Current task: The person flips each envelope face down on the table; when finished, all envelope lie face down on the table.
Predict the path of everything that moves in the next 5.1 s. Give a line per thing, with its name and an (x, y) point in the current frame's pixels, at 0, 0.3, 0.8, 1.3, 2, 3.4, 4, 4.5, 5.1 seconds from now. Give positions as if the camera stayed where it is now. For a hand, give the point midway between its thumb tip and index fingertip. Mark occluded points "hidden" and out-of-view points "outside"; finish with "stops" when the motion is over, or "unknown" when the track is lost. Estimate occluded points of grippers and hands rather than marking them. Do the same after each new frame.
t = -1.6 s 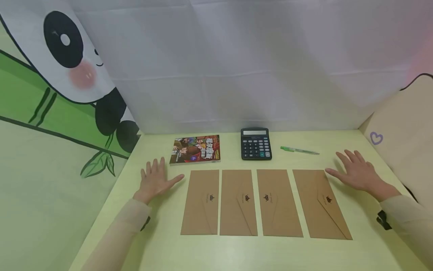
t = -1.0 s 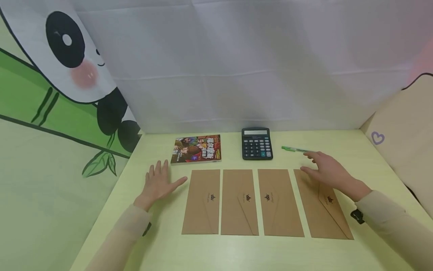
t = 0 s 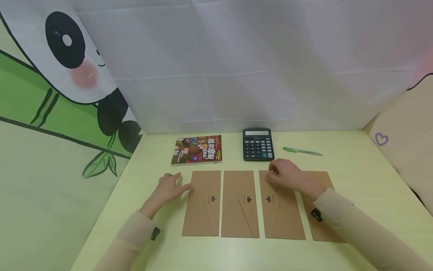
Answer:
left hand: (179, 178) (180, 180) (184, 188) (186, 192) (187, 192) (188, 194) (189, 192) (187, 191) (184, 189)
right hand: (261, 173) (256, 175) (239, 180) (227, 182) (216, 189) (212, 196) stops

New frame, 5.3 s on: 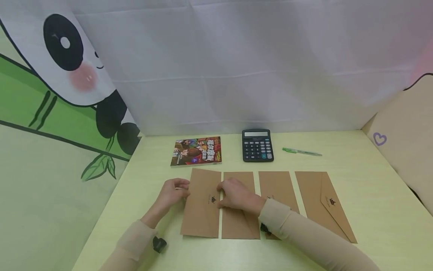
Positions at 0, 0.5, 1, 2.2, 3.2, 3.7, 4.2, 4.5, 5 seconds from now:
left hand: (184, 188) (185, 183) (187, 178) (197, 180) (200, 184) (199, 186) (199, 188) (195, 190) (192, 192)
right hand: (211, 197) (206, 196) (202, 194) (197, 186) (197, 183) (199, 183) (202, 183) (206, 182) (209, 186)

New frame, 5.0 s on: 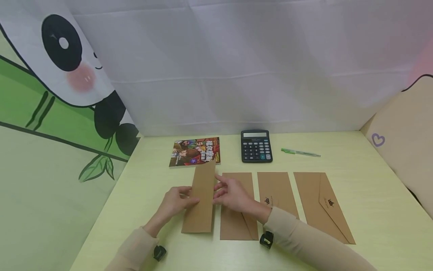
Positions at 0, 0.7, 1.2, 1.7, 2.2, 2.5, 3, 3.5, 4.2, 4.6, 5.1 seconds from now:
left hand: (191, 193) (184, 196) (183, 197) (183, 198) (183, 199) (183, 199) (184, 199) (188, 195) (214, 206) (216, 210) (211, 212)
right hand: (207, 187) (209, 193) (208, 196) (208, 205) (209, 206) (210, 206) (208, 204) (217, 195) (236, 200) (246, 196) (246, 196)

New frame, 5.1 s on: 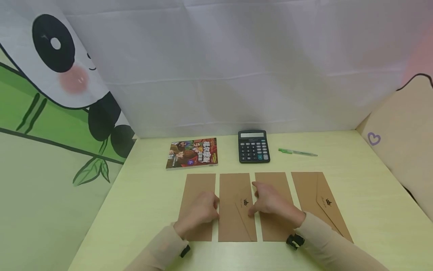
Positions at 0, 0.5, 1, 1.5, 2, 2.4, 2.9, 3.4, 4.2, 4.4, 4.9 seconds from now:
brown paper envelope: (236, 206) (237, 206) (237, 206) (237, 205) (239, 203) (236, 202) (234, 199) (230, 199) (232, 197) (231, 198) (234, 198)
left hand: (209, 214) (209, 211) (209, 210) (210, 211) (221, 210) (227, 200) (228, 194) (226, 191) (220, 190) (218, 189) (216, 189)
right hand: (244, 197) (243, 197) (243, 199) (244, 198) (246, 191) (241, 189) (230, 195) (225, 197) (230, 192) (232, 194) (238, 195)

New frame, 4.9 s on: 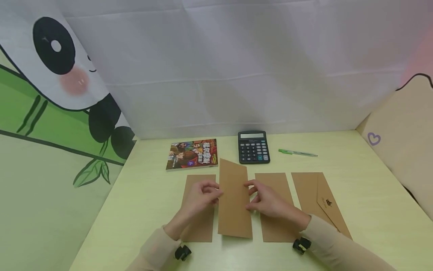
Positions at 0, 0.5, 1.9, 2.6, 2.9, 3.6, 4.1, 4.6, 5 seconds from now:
left hand: (216, 190) (216, 196) (215, 201) (218, 202) (218, 204) (218, 206) (232, 201) (247, 197) (251, 200)
right hand: (238, 195) (242, 196) (241, 199) (242, 201) (242, 202) (248, 199) (267, 195) (278, 196) (282, 196)

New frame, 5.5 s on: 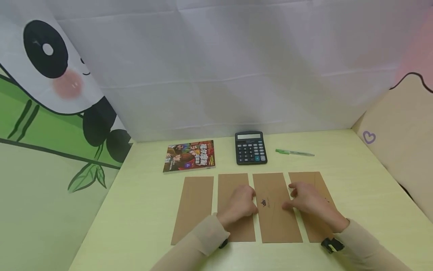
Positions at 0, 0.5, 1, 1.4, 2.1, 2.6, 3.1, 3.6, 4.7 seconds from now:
left hand: (247, 207) (246, 206) (251, 204) (261, 201) (268, 193) (268, 190) (266, 185) (264, 183) (256, 186)
right hand: (279, 196) (280, 196) (283, 192) (283, 189) (271, 196) (269, 193) (267, 192) (268, 190) (271, 195)

